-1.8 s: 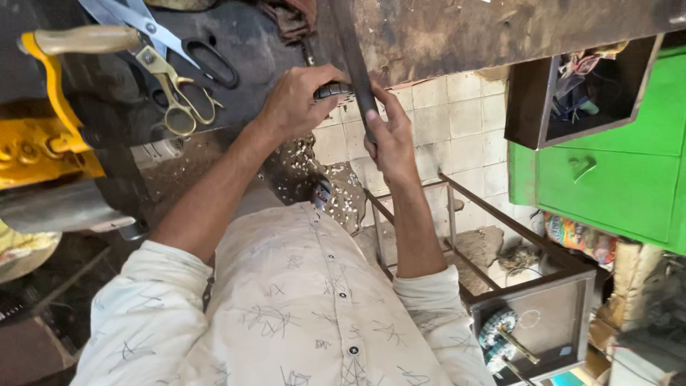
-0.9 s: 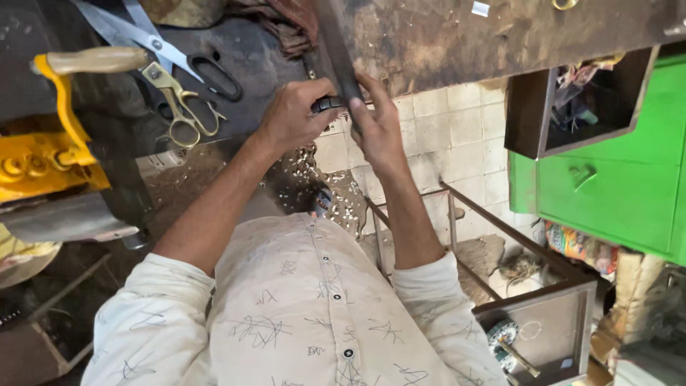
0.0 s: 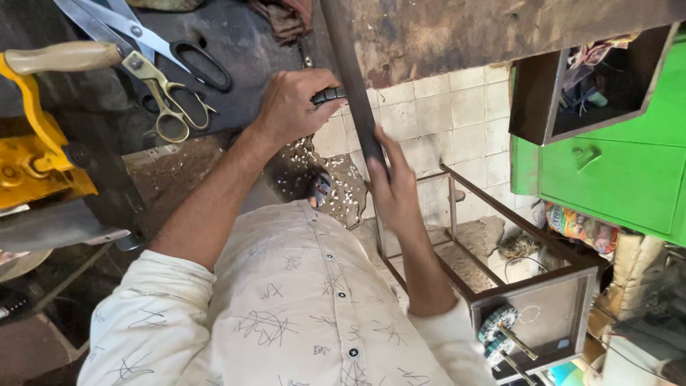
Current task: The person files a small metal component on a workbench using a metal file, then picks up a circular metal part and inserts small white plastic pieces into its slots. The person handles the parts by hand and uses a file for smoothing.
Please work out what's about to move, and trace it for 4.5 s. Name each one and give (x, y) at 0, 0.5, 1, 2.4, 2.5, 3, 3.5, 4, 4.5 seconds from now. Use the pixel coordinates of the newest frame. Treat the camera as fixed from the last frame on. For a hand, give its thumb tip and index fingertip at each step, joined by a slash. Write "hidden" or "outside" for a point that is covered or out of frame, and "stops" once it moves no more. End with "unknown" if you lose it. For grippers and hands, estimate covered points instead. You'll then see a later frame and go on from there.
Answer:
long flat metal file: (353, 80) (343, 34) (357, 76) (355, 58) (359, 76) (342, 61) (337, 29) (367, 136) (368, 137)
left hand: (343, 104)/(335, 93) (339, 98)/(342, 74) (346, 103)/(335, 95) (351, 108)/(348, 88) (347, 104)/(338, 90) (343, 97)/(338, 80) (344, 99)/(340, 81) (343, 106)/(336, 94) (341, 102)/(336, 86)
right hand: (375, 170)/(381, 141) (361, 100)/(366, 73) (381, 175)/(387, 148) (370, 129)/(374, 104) (373, 162)/(381, 135) (366, 138)/(369, 110) (356, 88)/(362, 59) (382, 212)/(393, 180) (382, 208)/(392, 175)

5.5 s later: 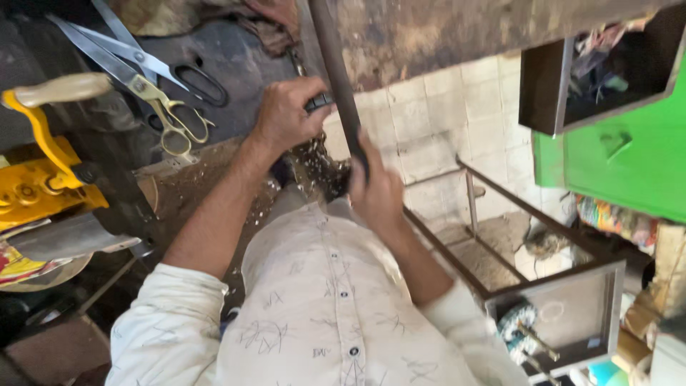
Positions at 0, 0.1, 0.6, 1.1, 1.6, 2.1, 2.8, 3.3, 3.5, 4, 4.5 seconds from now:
long flat metal file: (337, 77) (341, 39) (334, 34) (361, 102) (359, 99) (330, 13) (339, 13) (329, 5) (325, 41) (349, 113) (340, 70)
round slotted metal stator core: (316, 103) (322, 82) (324, 90) (321, 81) (322, 80) (329, 85) (327, 77) (318, 80) (315, 93) (310, 86) (313, 79)
left hand: (333, 101)/(325, 86) (339, 99)/(325, 88) (337, 91)/(334, 74) (335, 91)/(328, 79) (336, 87)/(329, 76) (339, 85)/(340, 66) (345, 90)/(335, 76) (332, 85)/(326, 73) (324, 93)/(328, 72) (331, 86)/(323, 78) (330, 83)/(325, 73)
right hand: (349, 149)/(359, 111) (349, 98)/(359, 61) (353, 105)/(362, 75) (380, 181)/(387, 152) (386, 189)/(392, 153) (353, 76)/(355, 52) (351, 91)/(361, 54) (345, 99)/(354, 67) (352, 109)/(355, 81) (369, 195)/(377, 158) (357, 160)/(366, 119)

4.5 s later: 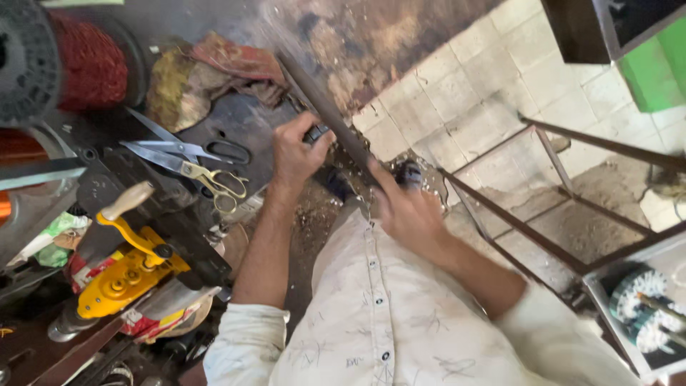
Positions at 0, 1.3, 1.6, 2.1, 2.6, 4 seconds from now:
long flat metal file: (332, 120) (357, 147) (329, 95) (314, 70) (364, 152) (345, 109)
round slotted metal stator core: (313, 134) (321, 133) (322, 128) (322, 134) (329, 137) (332, 139)
left hand: (329, 132)/(322, 125) (335, 132)/(324, 123) (340, 128)/(326, 117) (334, 131)/(326, 115) (338, 129)/(327, 123) (349, 139)/(338, 129)
right hand: (375, 193)/(370, 155) (393, 207)/(391, 175) (390, 173)/(385, 139) (353, 113)/(348, 91) (396, 204)/(390, 172) (386, 179)/(384, 149)

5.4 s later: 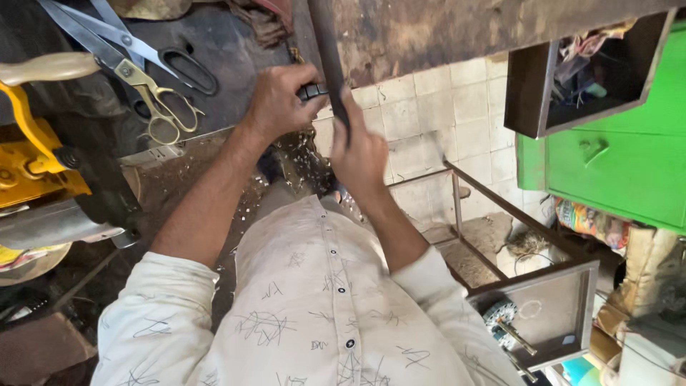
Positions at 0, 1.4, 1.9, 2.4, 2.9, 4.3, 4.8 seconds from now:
long flat metal file: (328, 51) (330, 39) (330, 56) (326, 36) (335, 7) (334, 26) (326, 25)
round slotted metal stator core: (310, 92) (311, 81) (310, 87) (315, 82) (318, 70) (317, 78) (312, 80)
left hand: (328, 109)/(321, 93) (326, 93)/(316, 83) (328, 96)/(320, 82) (333, 88)/(327, 69) (337, 90)/(331, 74) (335, 97)/(325, 84) (324, 93)/(319, 79)
right hand: (340, 130)/(349, 98) (341, 126)/(350, 89) (347, 153)/(357, 120) (348, 102)/(349, 75) (344, 71)/(354, 33) (346, 97)/(352, 67) (340, 107)/(349, 79)

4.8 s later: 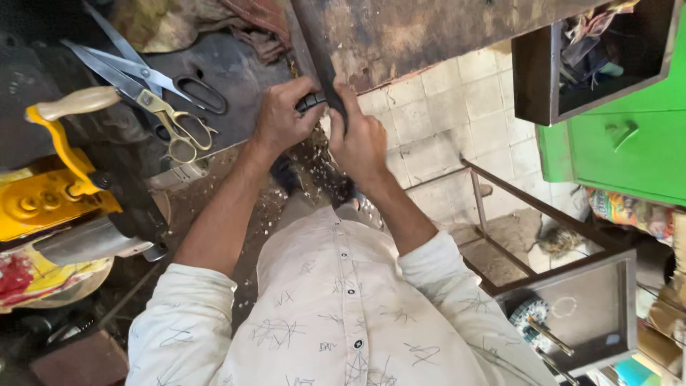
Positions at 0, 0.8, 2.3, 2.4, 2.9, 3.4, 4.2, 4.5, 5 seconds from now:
long flat metal file: (318, 51) (321, 66) (315, 76) (315, 69) (350, 109) (369, 169) (347, 88) (358, 158) (369, 174)
round slotted metal stator core: (310, 102) (309, 106) (324, 115) (327, 115) (331, 119) (339, 122) (299, 114) (308, 123) (321, 128)
left hand: (323, 112)/(316, 100) (325, 121)/(319, 108) (329, 126)/(327, 106) (334, 126)/(329, 109) (333, 126)/(325, 115) (345, 129)/(337, 115) (318, 122)/(305, 113) (313, 132)/(312, 119) (332, 129)/(327, 113)
right hand: (339, 124)/(344, 98) (340, 138)/(347, 109) (349, 134)/(351, 107) (349, 117)/(351, 93) (371, 165)/(375, 141) (376, 202)/(379, 177) (338, 135)/(339, 112) (356, 202)/(356, 179) (371, 198)/(369, 176)

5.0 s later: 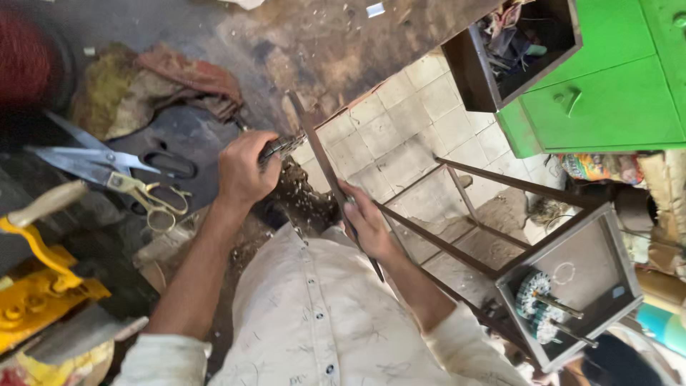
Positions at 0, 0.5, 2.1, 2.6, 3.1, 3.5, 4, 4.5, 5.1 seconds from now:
long flat metal file: (330, 180) (312, 112) outside (309, 37) stops
round slotted metal stator core: (275, 147) (271, 143) (264, 37) (264, 37) (264, 37) (264, 37) (229, 35) (157, 139) (336, 353)
small tan piece of sandpaper: hidden hidden hidden hidden (221, 254) (217, 213) (287, 87) (241, 139) (142, 218)
right hand: (342, 200)/(335, 179) (328, 150)/(332, 121) (341, 29)/(326, 1) (274, 34)/(256, 29) (265, 73)/(244, 56) (251, 215)/(206, 219) (323, 114)/(293, 93) (261, 148)/(237, 141) (169, 193)/(132, 209)

